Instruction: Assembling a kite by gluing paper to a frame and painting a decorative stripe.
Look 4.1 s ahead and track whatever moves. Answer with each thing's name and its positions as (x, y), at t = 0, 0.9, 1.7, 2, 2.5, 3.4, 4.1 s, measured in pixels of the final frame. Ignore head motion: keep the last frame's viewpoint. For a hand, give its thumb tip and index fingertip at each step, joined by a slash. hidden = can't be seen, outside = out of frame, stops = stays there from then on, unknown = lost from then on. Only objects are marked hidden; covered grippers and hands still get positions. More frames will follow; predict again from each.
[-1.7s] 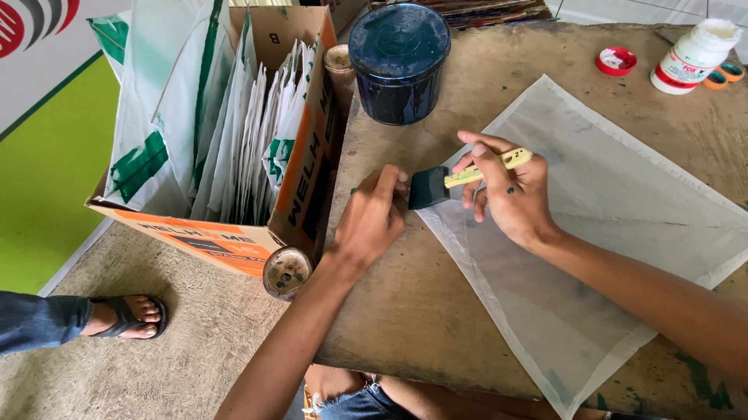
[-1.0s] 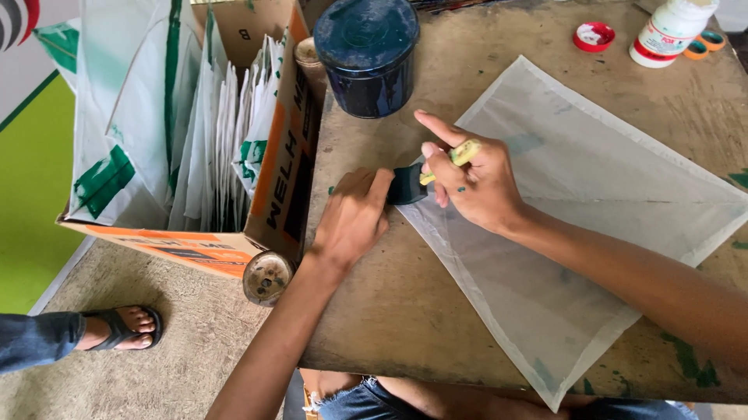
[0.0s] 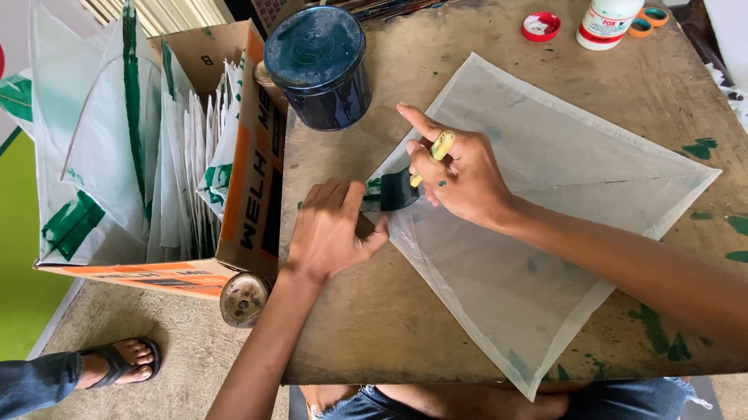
foam brush with yellow wooden handle: (417, 176) (460, 180) (467, 184) (475, 185) (528, 184) (588, 179) (646, 171)
translucent white diamond kite: (524, 213) (524, 220) (533, 225) (535, 226) (535, 229) (541, 227) (530, 223)
left hand: (382, 214)/(360, 198) (411, 243)/(364, 202) (444, 257)/(419, 146) (445, 255)/(425, 146) (446, 267)/(437, 152) (529, 262)/(515, 145) (519, 263)/(511, 146)
right hand: (418, 151)/(400, 111) (465, 151)/(451, 107) (468, 162)/(460, 116) (474, 166)/(458, 119) (530, 162)/(519, 110) (601, 155)/(593, 103) (666, 168)/(643, 132)

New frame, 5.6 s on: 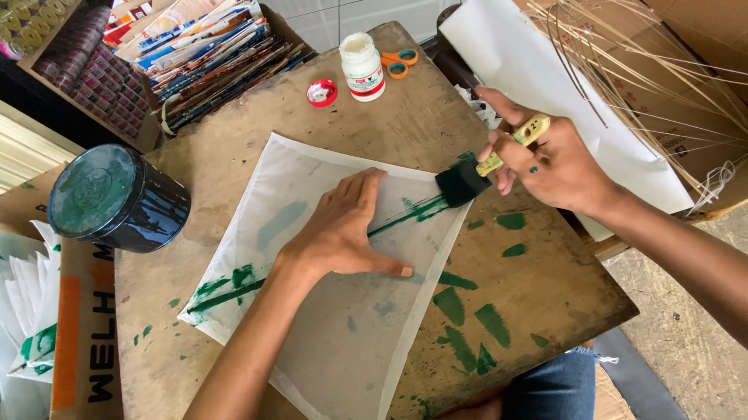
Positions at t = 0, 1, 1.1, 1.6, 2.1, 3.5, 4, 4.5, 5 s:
foam brush with yellow wooden handle: (490, 163) (405, 171) (370, 184) (246, 259) (212, 283) (220, 281) (233, 274) (211, 286) (205, 295)
translucent white diamond kite: (345, 268) (331, 278) (323, 282) (312, 287) (303, 289) (310, 289) (319, 301) stops
left hand: (405, 272)/(385, 176) (341, 302)/(294, 182) (300, 315)/(250, 200) (214, 357)/(170, 253) (206, 346)/(159, 257) (216, 347)/(168, 256) (203, 346)/(174, 260) (228, 343)/(180, 246) (230, 347)/(177, 246)
right hand: (494, 142)/(480, 90) (419, 131)/(399, 102) (375, 157)/(355, 125) (247, 248)/(227, 212) (212, 275)/(196, 248) (225, 271)/(190, 240) (236, 266)/(202, 233) (215, 277)/(193, 248) (211, 287)/(181, 260)

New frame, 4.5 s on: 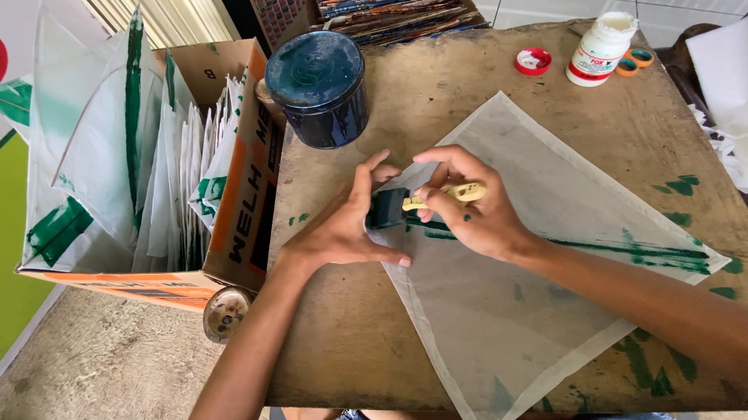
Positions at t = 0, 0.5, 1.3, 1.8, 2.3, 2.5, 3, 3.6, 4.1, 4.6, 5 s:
foam brush with yellow wooden handle: (420, 202) (414, 207) (415, 209) (444, 212) (461, 217) (475, 218) (551, 228) (621, 237) (573, 217) (596, 226) (665, 230)
left hand: (409, 261)/(389, 154) (407, 265)/(386, 154) (404, 266)/(382, 154) (406, 270)/(401, 168) (402, 273)/(409, 185) (400, 272)/(409, 187) (401, 273)/(410, 183) (522, 284)/(539, 178) (532, 284)/(529, 168) (527, 285)/(529, 174) (530, 286)/(526, 182)
right hand: (428, 195)/(418, 160) (422, 203)/(407, 167) (422, 208)/(409, 176) (452, 208)/(438, 174) (471, 214)/(458, 180) (482, 213)/(468, 179) (562, 225)/(548, 186) (631, 233)/(620, 189) (581, 215)/(576, 170) (604, 222)/(581, 165) (673, 222)/(652, 163)

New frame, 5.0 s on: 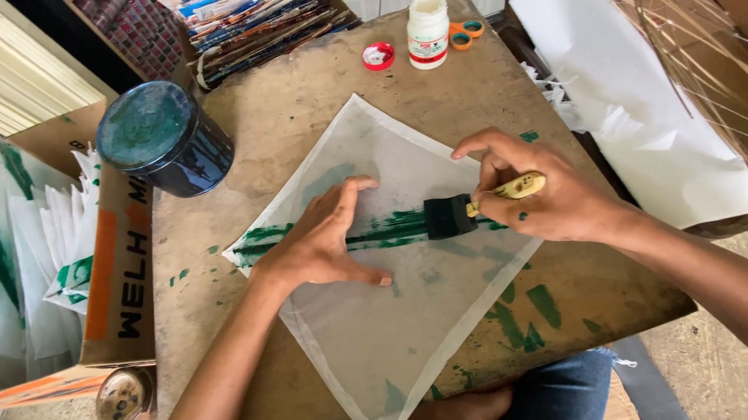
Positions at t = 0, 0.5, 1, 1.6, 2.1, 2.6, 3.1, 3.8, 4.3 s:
foam brush with yellow wooden handle: (480, 205) (542, 194) (555, 175) (497, 202) (579, 185) (618, 180) (559, 159) (333, 221) (309, 228)
left hand: (391, 286)/(373, 186) (388, 286)/(376, 184) (384, 291)/(383, 179) (467, 268)/(447, 159) (444, 277)/(462, 176) (447, 276)/(458, 176) (449, 271)/(440, 161) (313, 298)/(287, 184) (310, 295)/(291, 191)
right hand: (488, 196)/(452, 148) (550, 199)/(513, 148) (553, 176)/(542, 115) (503, 197)/(474, 151) (585, 194)/(557, 136) (616, 190)/(597, 129) (568, 152)/(567, 90) (337, 209)/(325, 178) (316, 221)/(281, 180)

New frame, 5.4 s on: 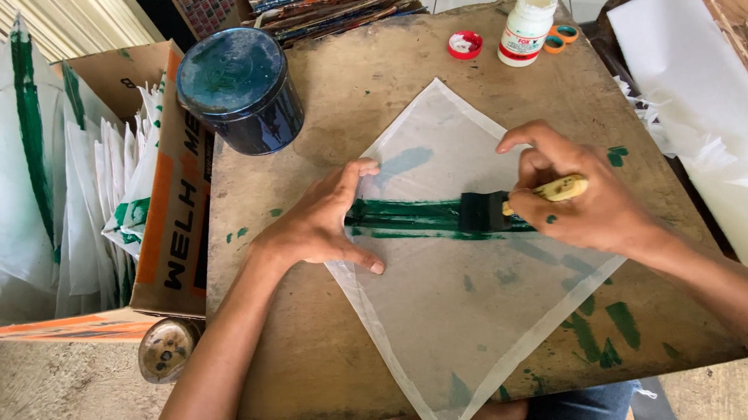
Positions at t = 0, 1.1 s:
foam brush with yellow wooden handle: (518, 203) (351, 201)
left hand: (378, 280)/(374, 166) (357, 267)/(334, 145)
right hand: (521, 199)/(498, 154) (354, 192)/(345, 158)

